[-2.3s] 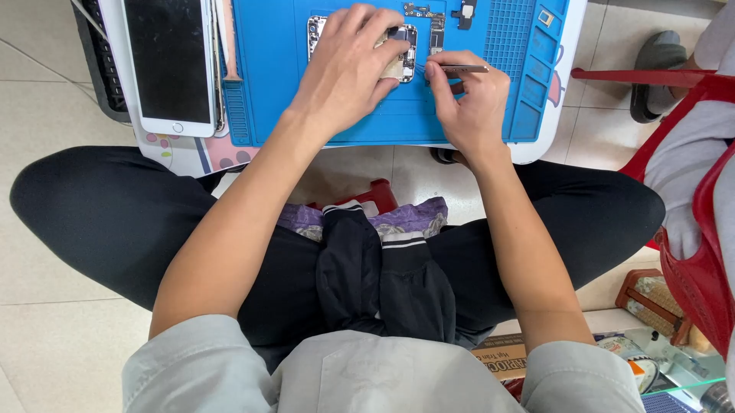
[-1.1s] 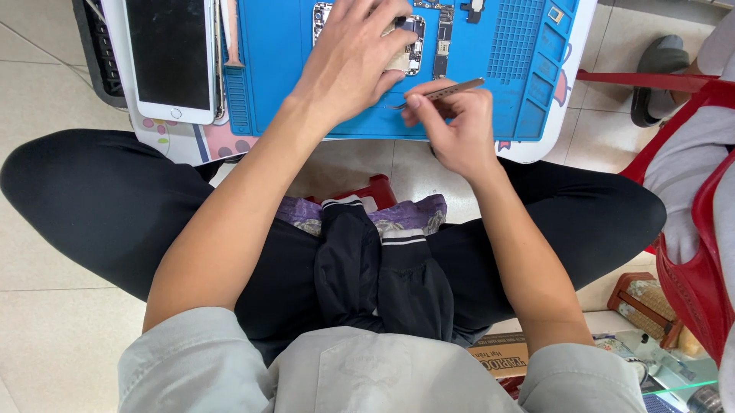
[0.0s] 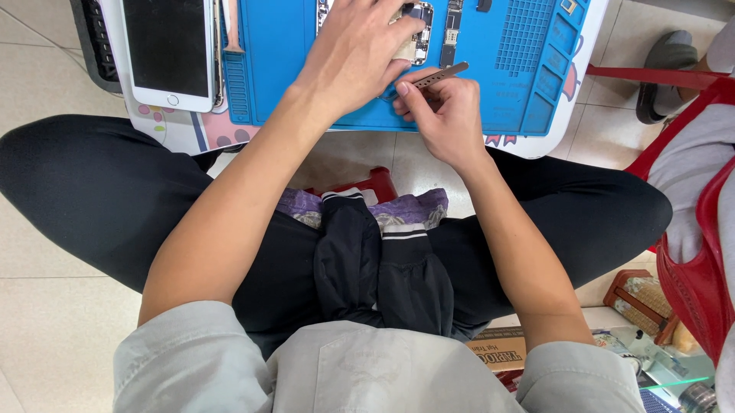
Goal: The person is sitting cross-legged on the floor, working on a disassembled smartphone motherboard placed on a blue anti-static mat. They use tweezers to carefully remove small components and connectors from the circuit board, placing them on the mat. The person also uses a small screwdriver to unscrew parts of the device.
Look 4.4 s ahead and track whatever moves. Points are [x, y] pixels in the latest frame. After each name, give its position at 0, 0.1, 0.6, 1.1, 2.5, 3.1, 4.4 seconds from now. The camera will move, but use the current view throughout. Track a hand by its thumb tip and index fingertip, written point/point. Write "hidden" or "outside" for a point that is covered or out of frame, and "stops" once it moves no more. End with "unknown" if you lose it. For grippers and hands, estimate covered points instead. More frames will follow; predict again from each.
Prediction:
metal tweezers: [428, 80] [433, 80] [547, 74] [602, 31] [602, 31] [602, 31] hidden
small grey screwdriver: hidden hidden hidden hidden [492, 27] [468, 35] [450, 41]
right hand: [401, 84]/[395, 98] [402, 83]/[397, 98] [538, 63]/[533, 48] [535, 12]/outside [467, 32]/[479, 23] [444, 41]/[456, 31] [467, 44]/[455, 35]

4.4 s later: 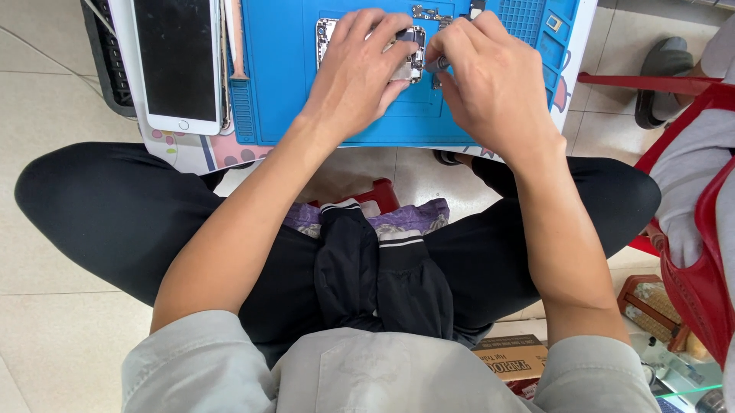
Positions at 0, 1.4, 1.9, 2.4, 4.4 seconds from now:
right hand: [455, 65]/[443, 58] [439, 54]/[443, 52] [428, 68]/[446, 52] [451, 68]/[439, 57] unknown

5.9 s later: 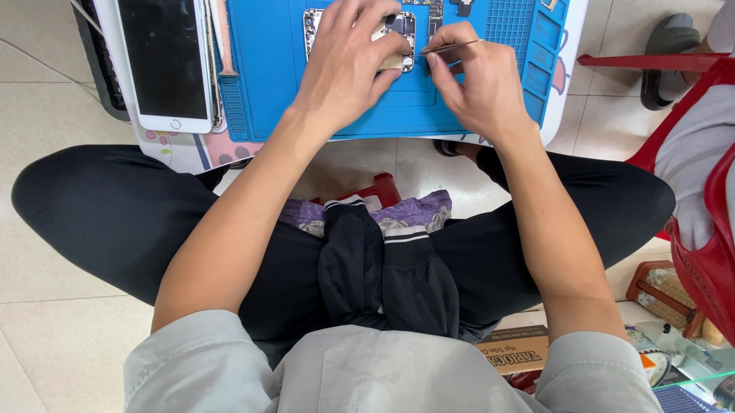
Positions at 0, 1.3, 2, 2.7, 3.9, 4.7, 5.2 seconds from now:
metal tweezers: [448, 48] [445, 43] [448, 40] [446, 43] [457, 34] [477, 26] [519, 78]
tiny metal bracket: hidden hidden hidden hidden hidden [416, 58] [449, 53]
left hand: [400, 66]/[400, 49] [400, 65]/[400, 51] [401, 60]/[400, 50] [400, 60]/[393, 53] [400, 61]/[394, 53] [420, 52]/[407, 55] [398, 62]/[408, 60]
right hand: [432, 55]/[433, 47] [430, 51]/[431, 42] [430, 49]/[431, 47] [428, 50]/[430, 46] [433, 44]/[432, 45] [450, 38]/[450, 35] [477, 72]/[486, 59]

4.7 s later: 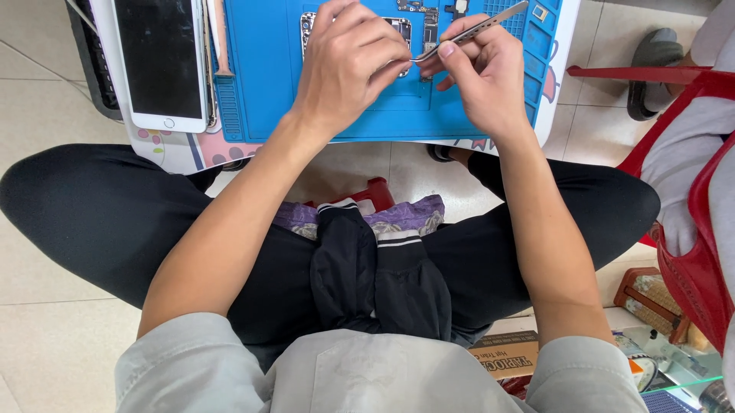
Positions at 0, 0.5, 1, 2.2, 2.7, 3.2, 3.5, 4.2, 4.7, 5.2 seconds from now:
metal tweezers: [471, 32] [511, 82] [460, 107] [475, 93] [377, 114] [374, 113] [376, 111] [445, 72] stops
tiny metal bracket: [411, 62] [444, 57] [396, 74] [409, 74] [336, 111] [336, 110] [337, 109] hidden hidden hidden
left hand: [415, 56]/[403, 59] [394, 64]/[404, 62] [385, 76]/[399, 76] [383, 53]/[396, 39] [348, 35]/[343, 16] [352, 42]/[342, 23] [359, 49]/[350, 30] [379, 75]/[381, 50] stops
right hand: [445, 43]/[444, 40] [471, 76]/[479, 63] [424, 93]/[427, 90] [439, 85]/[442, 83] [357, 113]/[352, 110] [356, 112]/[351, 106] [357, 112]/[352, 106] [427, 67]/[423, 66] stops

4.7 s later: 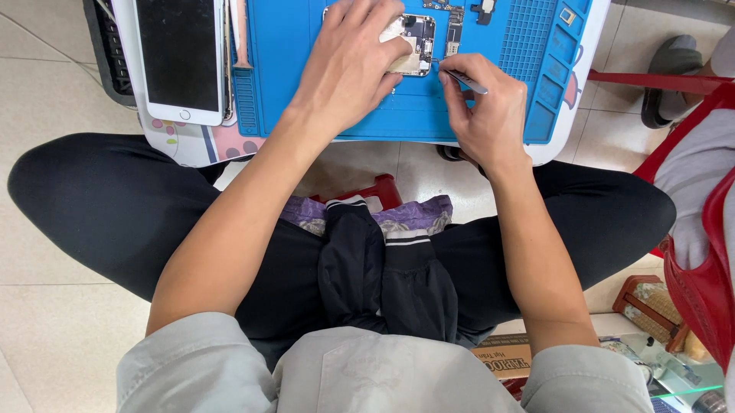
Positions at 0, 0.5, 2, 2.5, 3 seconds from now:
metal tweezers: [462, 78] [462, 77] [370, 97] stops
left hand: [399, 74]/[401, 51] [398, 74]/[400, 50] [360, 49]/[354, 37] [335, 69]/[341, 35] [344, 87]/[344, 26]
right hand: [445, 72]/[442, 70] [446, 73]/[443, 69] [354, 100]/[354, 100] stops

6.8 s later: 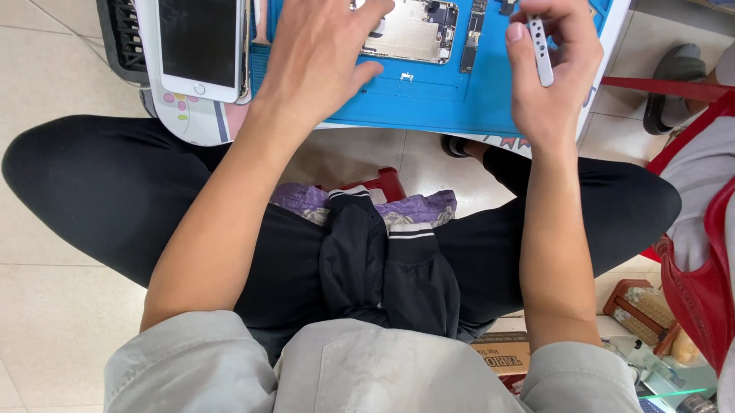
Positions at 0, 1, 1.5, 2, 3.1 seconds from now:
metal tweezers: [539, 46] [561, 56] stops
left hand: [386, 56]/[386, 13] [425, 59]/[440, 35] [423, 62]/[439, 35] [422, 62]/[442, 22] [431, 56]/[432, 51]
right hand: [516, 26]/[520, 13] [584, 0]/[585, 9] unknown

